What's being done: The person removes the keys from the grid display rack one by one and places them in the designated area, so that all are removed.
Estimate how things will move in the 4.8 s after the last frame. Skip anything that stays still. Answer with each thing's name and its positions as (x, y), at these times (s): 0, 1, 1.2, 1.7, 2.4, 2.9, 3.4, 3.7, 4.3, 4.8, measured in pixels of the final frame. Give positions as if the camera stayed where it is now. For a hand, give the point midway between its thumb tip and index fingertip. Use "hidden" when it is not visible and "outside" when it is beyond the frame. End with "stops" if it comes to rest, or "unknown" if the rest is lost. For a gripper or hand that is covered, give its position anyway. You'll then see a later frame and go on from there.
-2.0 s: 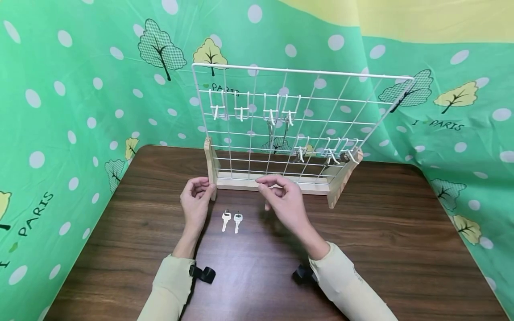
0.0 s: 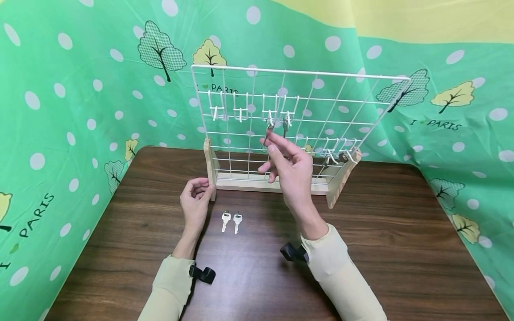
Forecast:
silver key with ring: (268, 134) (270, 136) (270, 137) (269, 138) (266, 149) (264, 162) (263, 173) (264, 176) (263, 180) (263, 186)
right hand: (276, 139) (279, 136) (279, 136) (280, 136) (276, 147) (274, 158) (276, 168) (275, 171) (275, 175) (274, 184)

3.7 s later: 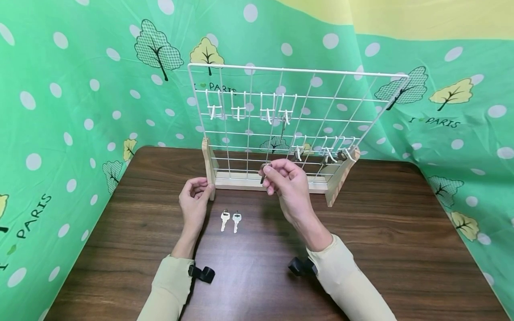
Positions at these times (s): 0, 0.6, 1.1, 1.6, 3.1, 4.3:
silver key with ring: (263, 175) (262, 179) (262, 185) (264, 190) (252, 212) (248, 219)
right hand: (274, 170) (273, 174) (273, 183) (274, 186) (259, 204) (258, 214)

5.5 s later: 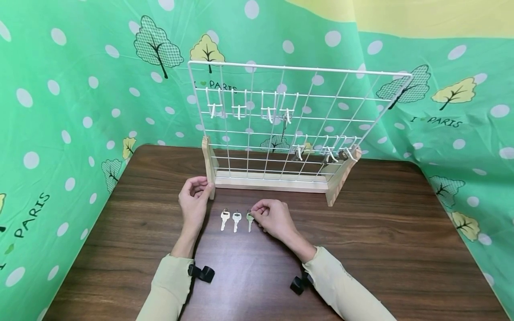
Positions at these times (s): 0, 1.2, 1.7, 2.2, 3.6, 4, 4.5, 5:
right hand: (259, 214) (255, 220) (254, 223) (255, 221) (258, 212) (260, 205) (268, 196) (275, 191)

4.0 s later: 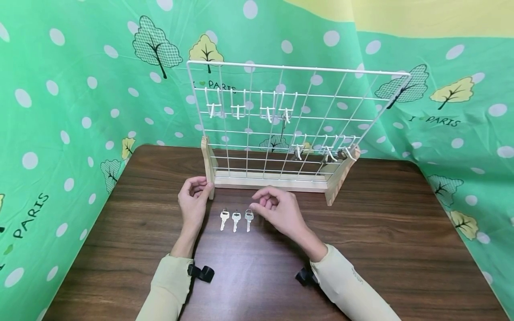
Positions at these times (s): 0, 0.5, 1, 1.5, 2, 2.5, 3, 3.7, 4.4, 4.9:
right hand: (259, 205) (267, 196) (275, 191) (288, 180) (296, 160) (296, 141) (294, 129) (291, 126) (296, 126) (298, 126)

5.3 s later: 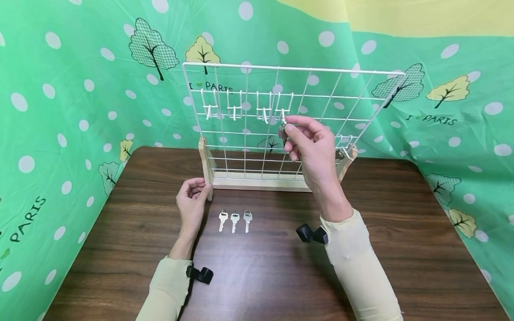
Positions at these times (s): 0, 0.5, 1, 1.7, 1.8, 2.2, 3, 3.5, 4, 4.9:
silver key with ring: (284, 135) (284, 136) (286, 137) (286, 147) (286, 150) (285, 161) (281, 183) (278, 191) (273, 197) (264, 208)
right hand: (293, 124) (294, 127) (297, 129) (300, 141) (301, 143) (300, 153) (295, 177) (291, 186) (286, 193) (276, 204)

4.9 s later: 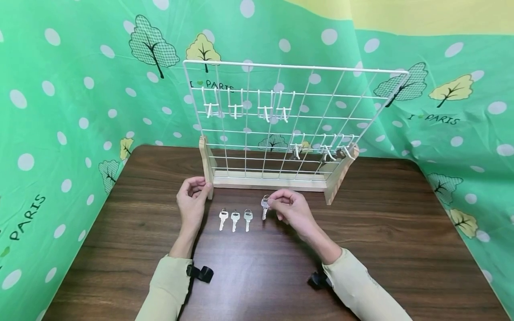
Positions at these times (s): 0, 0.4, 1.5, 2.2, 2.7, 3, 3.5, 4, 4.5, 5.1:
silver key with ring: (264, 207) (262, 209) (261, 216) stops
right hand: (277, 203) (274, 208) (271, 213) (272, 214) (271, 213) (271, 214) (272, 213) (273, 212) (273, 211) (274, 207)

